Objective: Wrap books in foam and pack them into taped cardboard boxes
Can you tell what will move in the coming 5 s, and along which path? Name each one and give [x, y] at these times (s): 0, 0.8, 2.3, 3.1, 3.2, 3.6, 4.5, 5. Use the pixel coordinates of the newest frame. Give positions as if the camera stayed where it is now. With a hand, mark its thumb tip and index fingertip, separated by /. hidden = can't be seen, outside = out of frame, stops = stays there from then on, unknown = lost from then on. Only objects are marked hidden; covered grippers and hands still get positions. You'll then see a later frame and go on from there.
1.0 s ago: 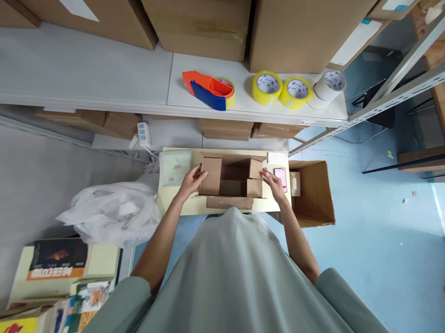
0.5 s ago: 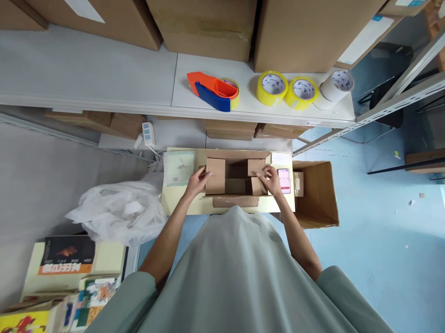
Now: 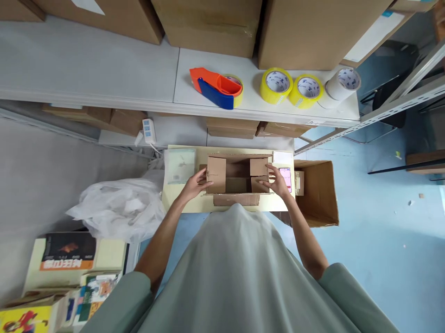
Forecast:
orange and blue tape dispenser: [218, 88] [218, 88] [218, 88] [215, 87] [214, 85] [212, 142] [211, 185] [220, 181]
left hand: [215, 181]/[209, 166] [216, 176]/[200, 151] [215, 178]/[215, 173] [177, 111]/[183, 114] [169, 116]/[176, 118] [149, 160]/[159, 150] [170, 179]/[181, 181] [186, 176]/[192, 180]
right hand: [260, 182]/[264, 164] [264, 177]/[268, 163] [262, 179]/[262, 172] [213, 96]/[225, 85] [212, 95]/[224, 85] [208, 154]/[219, 138] [206, 195]/[217, 178] [205, 184]/[236, 188]

